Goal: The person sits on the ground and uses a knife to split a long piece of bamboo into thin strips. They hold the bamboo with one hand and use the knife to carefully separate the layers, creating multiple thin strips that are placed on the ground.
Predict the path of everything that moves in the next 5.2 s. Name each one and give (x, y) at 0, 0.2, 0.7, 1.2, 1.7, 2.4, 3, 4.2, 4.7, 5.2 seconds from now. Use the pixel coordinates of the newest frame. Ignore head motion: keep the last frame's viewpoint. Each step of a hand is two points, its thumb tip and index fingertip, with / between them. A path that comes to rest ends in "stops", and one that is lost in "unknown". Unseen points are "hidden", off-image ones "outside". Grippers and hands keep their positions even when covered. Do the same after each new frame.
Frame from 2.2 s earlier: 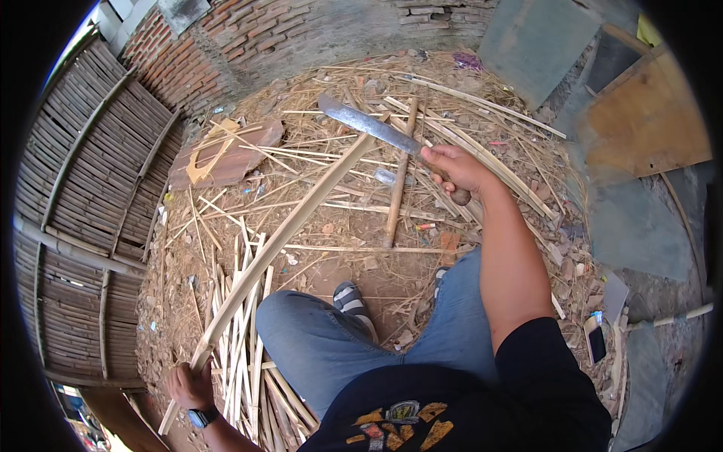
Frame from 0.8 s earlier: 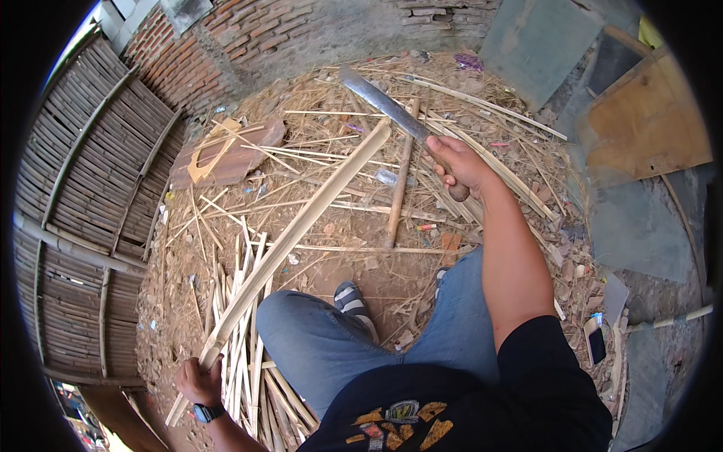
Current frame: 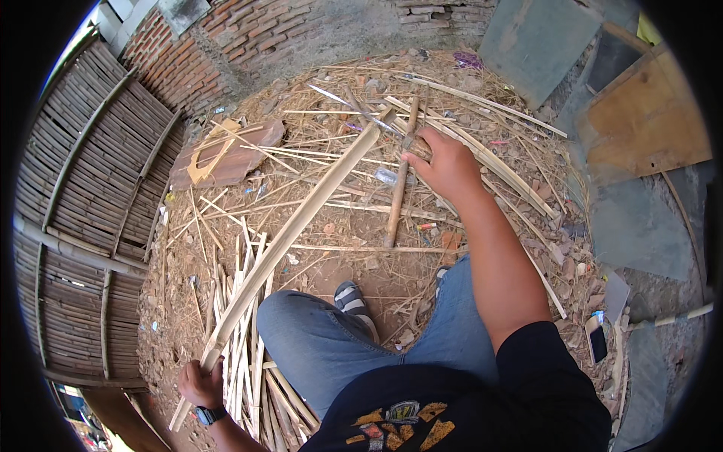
machete with wooden handle: (378, 122) (379, 136) (399, 117) (352, 155) (347, 141) (367, 130) (399, 113) (355, 150) (361, 148) (390, 135)
left hand: (218, 360)/(200, 365) (219, 361)/(199, 367) (212, 358)/(190, 365) (217, 357)/(197, 362) (215, 354)/(197, 360) (215, 347)/(197, 356) (220, 351)/(201, 358) (207, 344)/(187, 354) stops
right hand: (408, 157)/(425, 137) (414, 168)/(422, 147) (426, 159)/(438, 145) (404, 181)/(410, 162) (396, 179)/(400, 156) (401, 172)/(406, 158) (419, 157)/(431, 145) (408, 182)/(414, 162) (404, 184)/(411, 163) (415, 175)/(423, 154)

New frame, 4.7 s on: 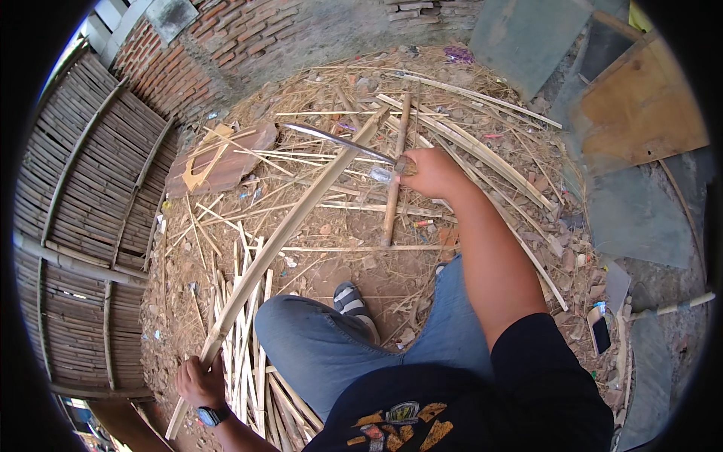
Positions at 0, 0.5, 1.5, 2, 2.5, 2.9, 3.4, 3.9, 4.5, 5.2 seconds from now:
machete with wooden handle: (356, 147) (384, 132) (455, 107) (499, 86) (547, 183) (532, 241) (531, 247) (528, 249) (537, 247) (526, 241)
long pale bamboo slat: (271, 245) (271, 259) (214, 302) (226, 355) (230, 350) hidden hidden hidden (243, 382) (242, 383)
thin white bamboo strip: (495, 210) (495, 210) (495, 210) (495, 210) (495, 210) (495, 210) (480, 183) (483, 194) (486, 205) (484, 211)
left hand: (215, 351)/(196, 361) (216, 351)/(197, 362) (221, 378)/(215, 394) (252, 395)/(243, 400) (263, 379)/(266, 385) (270, 399)/(274, 401) (272, 399)/(275, 404) (283, 400)/(286, 403) (290, 396)/(293, 400) (297, 412)/(301, 411)
right hand: (402, 181)/(407, 160) (412, 171)/(419, 150) (442, 139)/(450, 144) (473, 107)/(482, 117) (534, 207)/(539, 213) (523, 263)/(534, 263) (524, 266)/(537, 265) (525, 274)/(534, 270) (531, 281)/(538, 276) (514, 299)/(523, 295)

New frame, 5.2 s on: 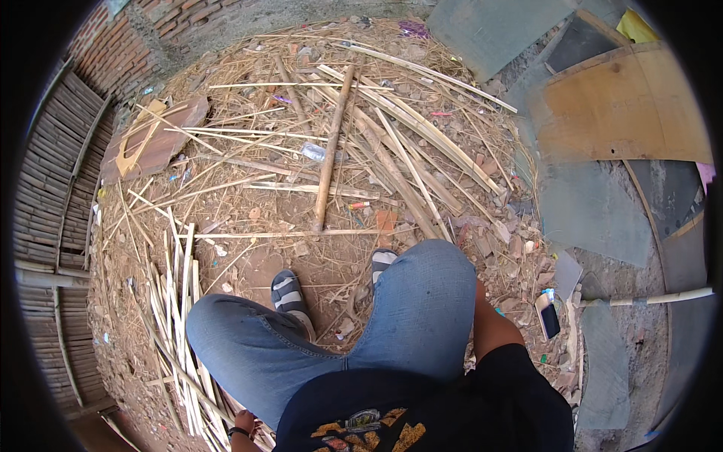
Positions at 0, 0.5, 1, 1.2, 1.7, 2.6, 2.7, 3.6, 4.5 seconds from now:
machete with wooden handle: (472, 225) (464, 220) (464, 224) (458, 200) (444, 198) (535, 45) (540, 17) hidden hidden
long pale bamboo slat: (192, 384) hidden hidden hidden hidden (172, 373) stops
wide split bamboo piece: (409, 158) (409, 158) (409, 158) (409, 158) (398, 154) (430, 92) (443, 87) outside outside
left hand: (250, 409)/(254, 408) (237, 391)/(236, 388) (238, 393)/(236, 392) (233, 390)/(230, 388) (242, 405)/(241, 405) (206, 354)/(210, 359) (197, 348)/(201, 352) (376, 82)/(336, 40) outside
right hand: (459, 284)/(468, 279) (471, 242)/(480, 239) (476, 252)/(482, 240) (460, 229)/(470, 217) (451, 221)/(458, 210) (559, 111)/(561, 98) (571, 86)/(573, 72) unknown

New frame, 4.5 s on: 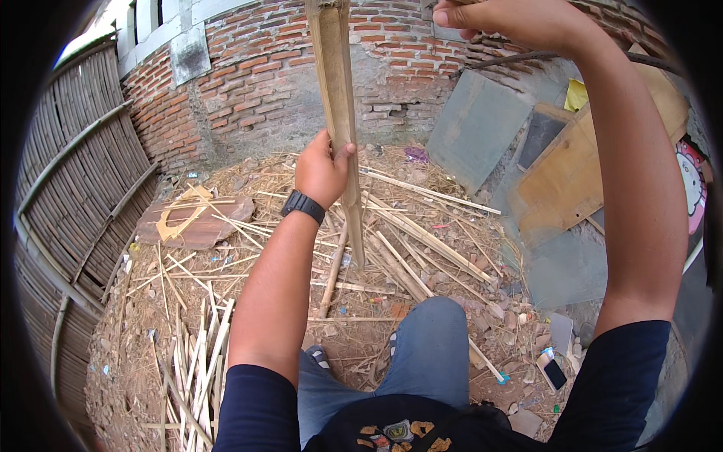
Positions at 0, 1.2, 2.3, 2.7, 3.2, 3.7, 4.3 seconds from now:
machete with wooden handle: (452, 9) (377, 97) (462, 144) (483, 208) (442, 210) (364, 208) (322, 252)
wide split bamboo piece: (342, 141) (315, 198) (364, 212) (293, 209) (222, 241) (227, 239) (210, 251)
left hand: (351, 146)/(340, 140) (317, 209)/(301, 205) (303, 272)/(317, 266) (215, 209)/(220, 212) (227, 232)/(219, 237) (248, 241)/(240, 241) (182, 226)/(169, 214)
right hand: (446, 23)/(442, 4) (349, 136)/(366, 125) (436, 144)/(441, 144) (464, 203)/(465, 208) (425, 222)/(430, 225) (352, 231)/(358, 234) (322, 277)/(329, 278)

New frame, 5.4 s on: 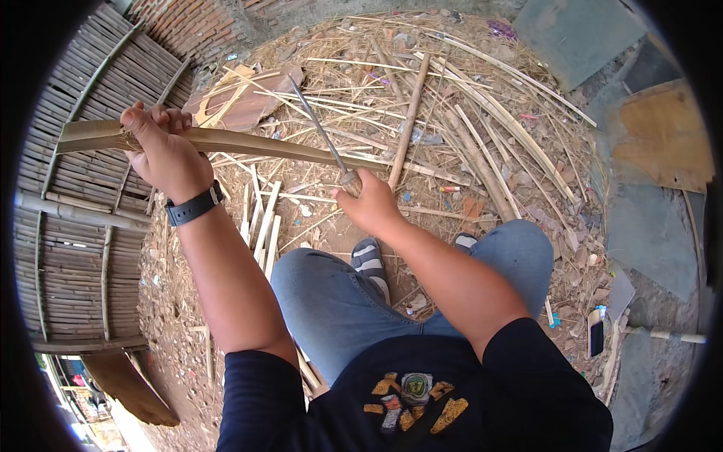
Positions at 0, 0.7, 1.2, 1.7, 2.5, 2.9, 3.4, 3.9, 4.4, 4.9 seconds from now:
machete with wooden handle: (331, 147) (349, 114) (340, 137) (354, 171) (358, 167) (348, 115) (325, 144) (359, 175) (347, 177) (332, 181)
wide split bamboo piece: (232, 141) (233, 143) (231, 149) (233, 153) (242, 146) (245, 148) (240, 141) (245, 140) (243, 148) (243, 154)
left hand: (128, 109)/(145, 107) (127, 112)/(143, 128) (124, 124)/(144, 136) (122, 131)/(143, 140) (119, 128)/(146, 128) (98, 131)/(130, 112) (107, 107)/(134, 104) (115, 95)/(135, 100) (112, 111)/(128, 116) (107, 125)/(120, 129)
right hand: (342, 196)/(358, 183) (349, 170)/(362, 152) (354, 178)/(366, 161) (372, 211)/(381, 194) (371, 210)/(379, 196) (349, 176)/(360, 163) (350, 198)/(356, 181) (374, 214)/(381, 202) (362, 223)/(370, 210) (359, 223)/(366, 207)

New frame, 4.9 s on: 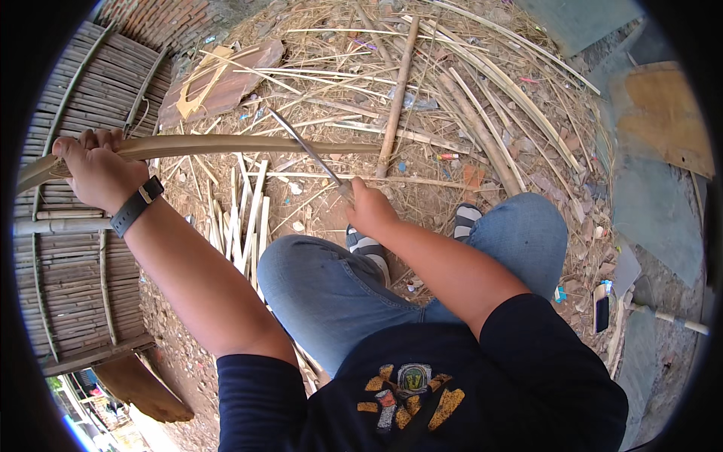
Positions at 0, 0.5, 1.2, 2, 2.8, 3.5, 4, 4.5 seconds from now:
machete with wooden handle: (316, 158) (285, 154) (320, 151) (364, 153) (351, 164) (372, 169) (348, 165) (331, 162)
wide split bamboo piece: (209, 144) (212, 149) (219, 151) (221, 161) stops
left hand: (61, 147)/(77, 146) (70, 156)/(79, 156) (70, 172)/(88, 166) (75, 188)/(91, 186) (74, 197)/(93, 194) (73, 191)/(92, 189) (69, 190)/(88, 183) (65, 191)/(88, 186)
right hand: (349, 201)/(357, 183) (325, 201)/(331, 182) (340, 200)/(348, 186) (373, 176)/(385, 176) (359, 196)/(362, 195) (364, 194)/(367, 193) (349, 197)/(355, 194) (339, 195)/(346, 191)

